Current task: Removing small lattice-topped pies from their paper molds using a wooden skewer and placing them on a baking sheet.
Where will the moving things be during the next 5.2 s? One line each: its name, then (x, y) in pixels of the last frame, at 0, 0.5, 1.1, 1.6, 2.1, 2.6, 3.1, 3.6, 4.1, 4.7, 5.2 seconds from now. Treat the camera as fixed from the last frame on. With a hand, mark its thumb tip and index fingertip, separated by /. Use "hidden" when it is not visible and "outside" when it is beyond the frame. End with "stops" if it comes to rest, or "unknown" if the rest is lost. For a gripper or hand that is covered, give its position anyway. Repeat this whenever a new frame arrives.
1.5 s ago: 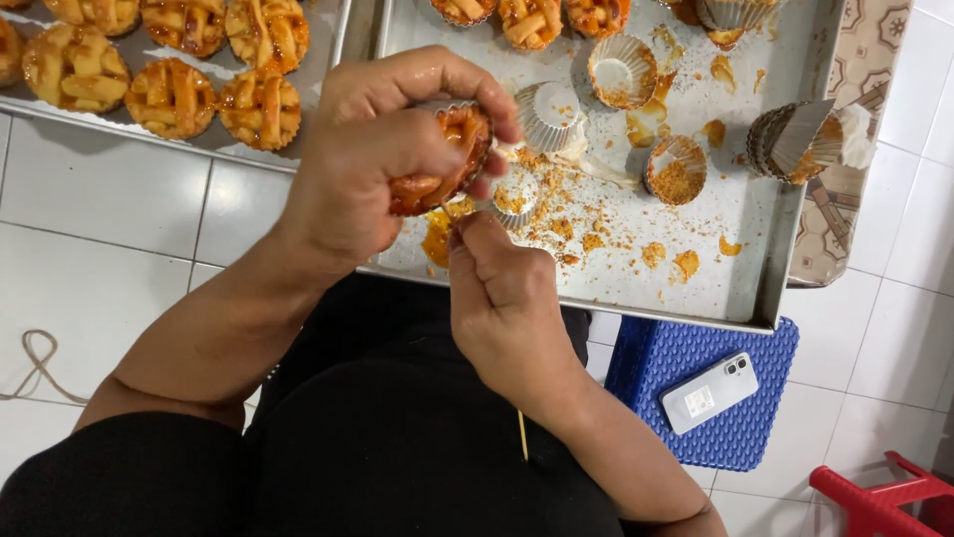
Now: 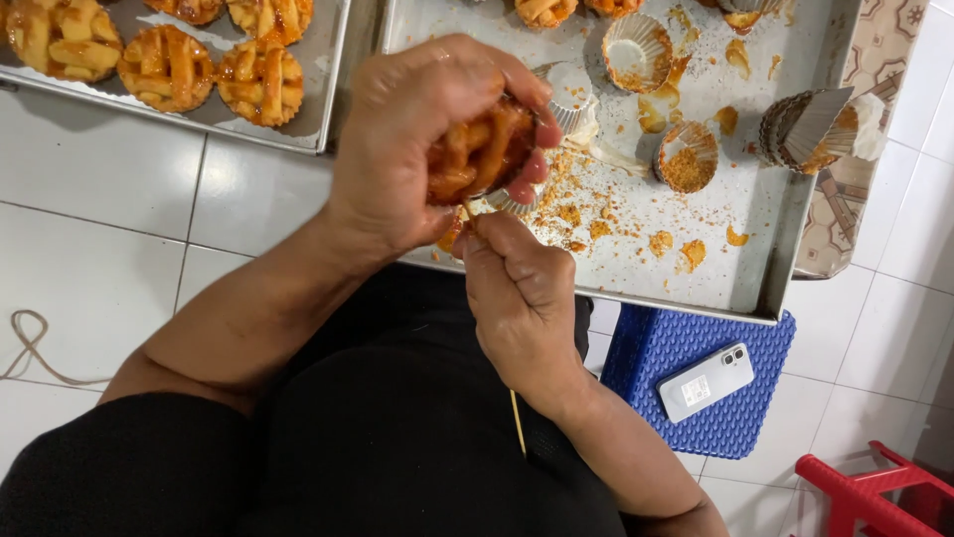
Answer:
lattice-topped pie in fluted mold: (477, 146) (425, 60) (487, 113) (486, 108) (488, 141) (485, 110) (476, 118) (472, 97) (475, 120) (480, 121) (450, 83)
left hand: (481, 70)/(518, 91) (428, 10)/(481, 6) (511, 41)/(559, 73) (513, 55)/(560, 87) (507, 75)/(551, 93) (497, 36)/(543, 65) (489, 63)/(537, 85) (474, 20)/(524, 46) (498, 89)/(546, 95) (538, 111)/(551, 110) (442, 2)/(516, 31)
right hand: (469, 240)/(459, 268) (489, 257)/(472, 289) (469, 249)/(464, 277) (483, 249)/(474, 281) (485, 239)/(469, 269) (488, 254)/(468, 279) (483, 250)/(464, 276) (488, 256)/(468, 276) (477, 258)/(464, 282) (473, 234)/(473, 270) (484, 249)/(466, 273)

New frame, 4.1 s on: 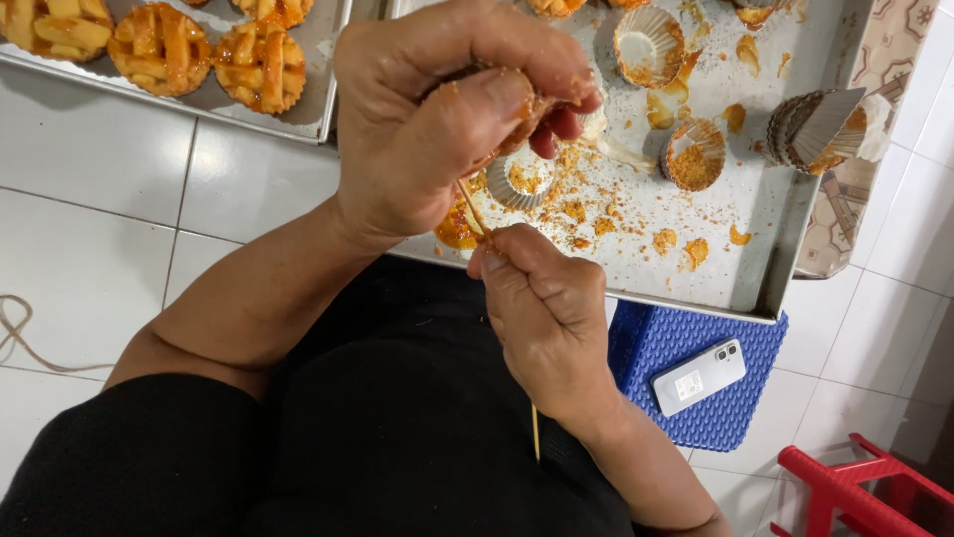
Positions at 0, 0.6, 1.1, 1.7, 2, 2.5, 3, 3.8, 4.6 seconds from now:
lattice-topped pie in fluted mold: (499, 116) (502, 117) (474, 76) (517, 139) (484, 88) (510, 145) (477, 100) (462, 96) (450, 95)
left hand: (525, 85)/(575, 93) (564, 108)/(575, 107) outside/(545, 23) (538, 111)/(587, 121) (480, 9)/(544, 40) (511, 100)/(567, 109) (469, 41)/(536, 54) (447, 30)/(517, 42) (425, 33)/(506, 34)
right hand: (488, 256)/(473, 280) (484, 231)/(483, 268) (497, 247)/(477, 271) (486, 235)/(477, 266) (501, 247)/(486, 273) (479, 236)/(487, 277) (484, 248)/(483, 287) stops

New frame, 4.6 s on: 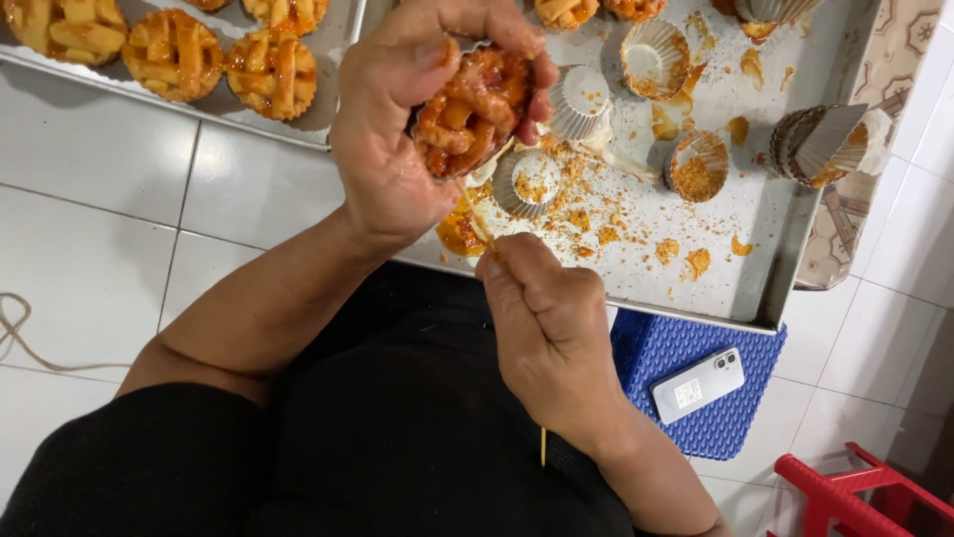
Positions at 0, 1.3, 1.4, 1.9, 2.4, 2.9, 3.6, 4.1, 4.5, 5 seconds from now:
lattice-topped pie in fluted mold: (470, 110) (459, 126) (461, 130) (456, 138) (476, 116) (437, 90) (442, 111) (480, 146) (428, 140) (392, 180)
thin wooden skewer: (480, 227) (462, 224) (463, 224) (450, 230) (467, 214) (456, 220) (527, 183) (518, 183) (508, 196) (457, 201)
left hand: (449, 51)/(526, 52) (436, 66)/(513, 67) (440, 79)/(520, 77) (448, 96)/(527, 97) (507, 131)/(517, 74) (420, 51)/(470, 22) (396, 11)/(488, 26) (481, 92)/(541, 103) (414, 68)/(478, 86) (394, 125)/(438, 146)
right hand: (492, 262)/(490, 293) (476, 267)/(481, 298) (474, 267)/(487, 302) (467, 273)/(479, 302) (476, 239)/(458, 262) (480, 255)/(475, 284) (537, 226)/(547, 272) (523, 205)/(524, 242) (526, 246)/(532, 280) (464, 225)/(479, 257)

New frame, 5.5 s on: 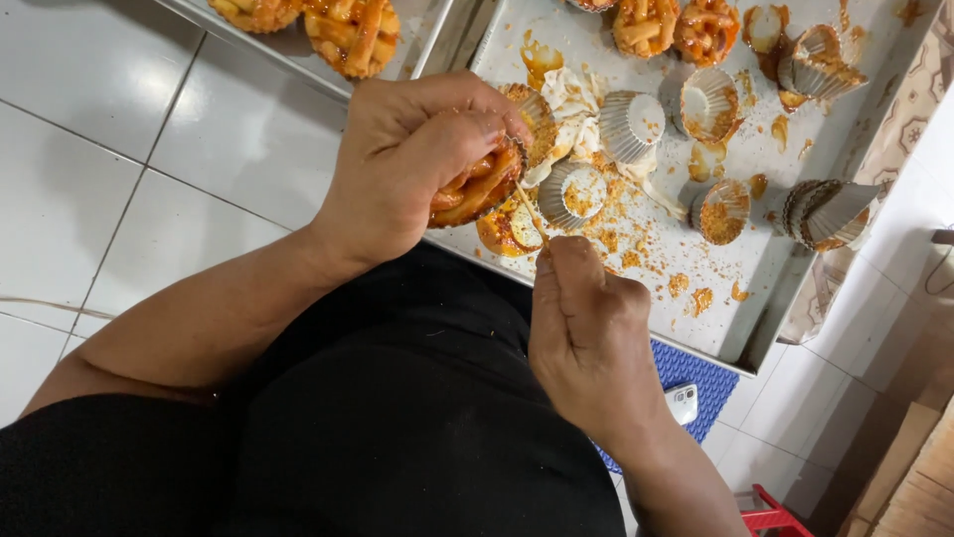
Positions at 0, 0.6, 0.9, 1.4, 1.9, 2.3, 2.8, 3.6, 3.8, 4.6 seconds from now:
lattice-topped pie in fluted mold: (474, 179) (500, 195) (490, 127) (500, 65) (509, 118) (523, 143) (505, 116) (521, 156) (527, 141) (550, 122)
thin wooden skewer: (535, 221) (551, 231) (583, 225) (611, 190) (571, 199) (556, 200) (578, 222) (544, 200) (537, 189) (538, 205)
left hand: (489, 125)/(523, 144) (522, 127)/(553, 153) (453, 64)/(517, 67) outside/(529, 26) (489, 20)/(555, 55) (529, 90)/(578, 108) (505, 34)/(545, 64) (542, 112)/(572, 137) (567, 82)/(573, 129) (618, 47)/(629, 79)
right hand: (543, 266)/(547, 282) (557, 263)/(563, 286) (588, 269)/(574, 284) (609, 231)/(585, 256) (575, 248)/(573, 280) (558, 236)/(564, 274) (580, 268)/(583, 304) (546, 233)/(541, 248) (539, 221)/(541, 255) (539, 233)/(549, 282)

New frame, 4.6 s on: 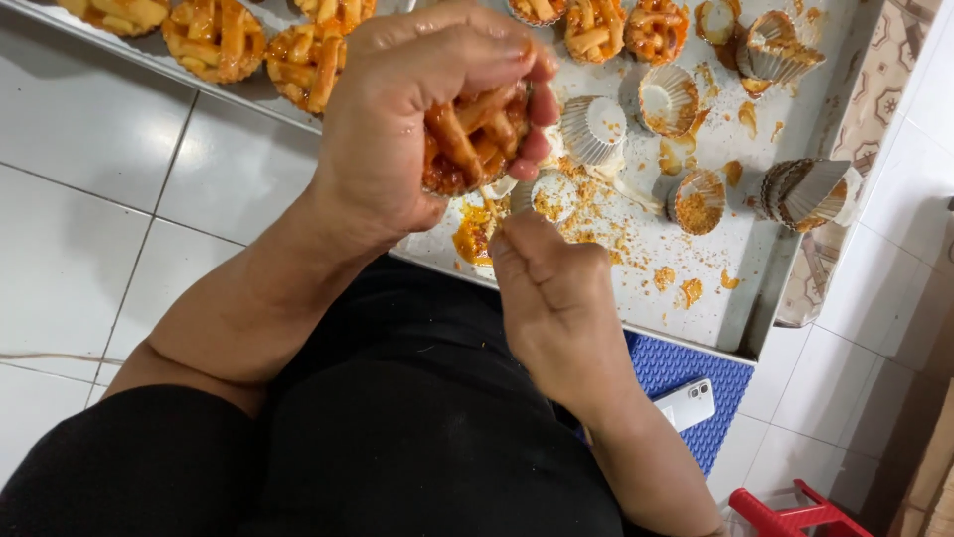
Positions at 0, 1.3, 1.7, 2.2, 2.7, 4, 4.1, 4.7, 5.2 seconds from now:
lattice-topped pie in fluted mold: (474, 134) (484, 152) (469, 141) (492, 174) (487, 162) (494, 127) (499, 136) (488, 129) (502, 159)
thin wooden skewer: (492, 212) (494, 208) (513, 216) (510, 221) (534, 213) (543, 190) (541, 189) (537, 206) (552, 197)
left hand: (521, 59)/(542, 86) (532, 97)/(542, 113) (510, 79)/(526, 96) (543, 112)/(542, 135) (534, 110)/(548, 130) (486, 52)/(531, 76) (488, 59)/(533, 84) (498, 67)/(477, 119) (531, 105)/(539, 146)
right hand: (495, 239)/(511, 285) (504, 238)/(515, 266) (531, 266)/(537, 277) (517, 262)/(526, 270) (547, 264)/(555, 277) (549, 233)/(564, 275) (547, 232)/(566, 275) (549, 242)/(559, 278) (557, 232)/(566, 264)

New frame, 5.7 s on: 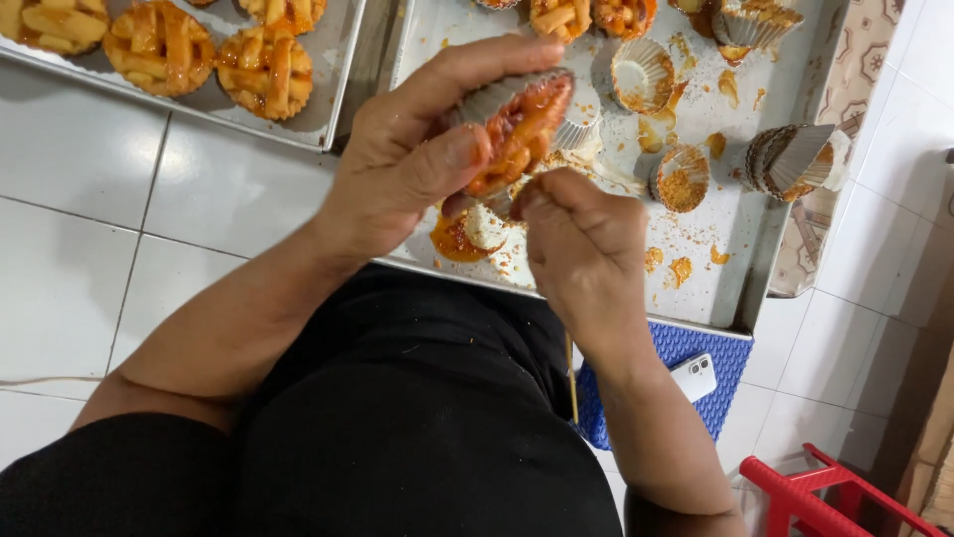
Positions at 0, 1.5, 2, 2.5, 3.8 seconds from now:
lattice-topped pie in fluted mold: (511, 131) (445, 109) (452, 119) (473, 146) (463, 150)
thin wooden skewer: (571, 373) (508, 204) (510, 192) (500, 189) (545, 202)
left hand: (478, 128)/(538, 50) (441, 38)/(482, 44) (450, 55)/(489, 64) (491, 94)/(520, 112) (473, 86)/(506, 110)
right hand: (526, 198)/(514, 226) (518, 241)/(535, 281) (521, 233)/(536, 268) (508, 220)/(522, 254) (550, 240)/(560, 269)

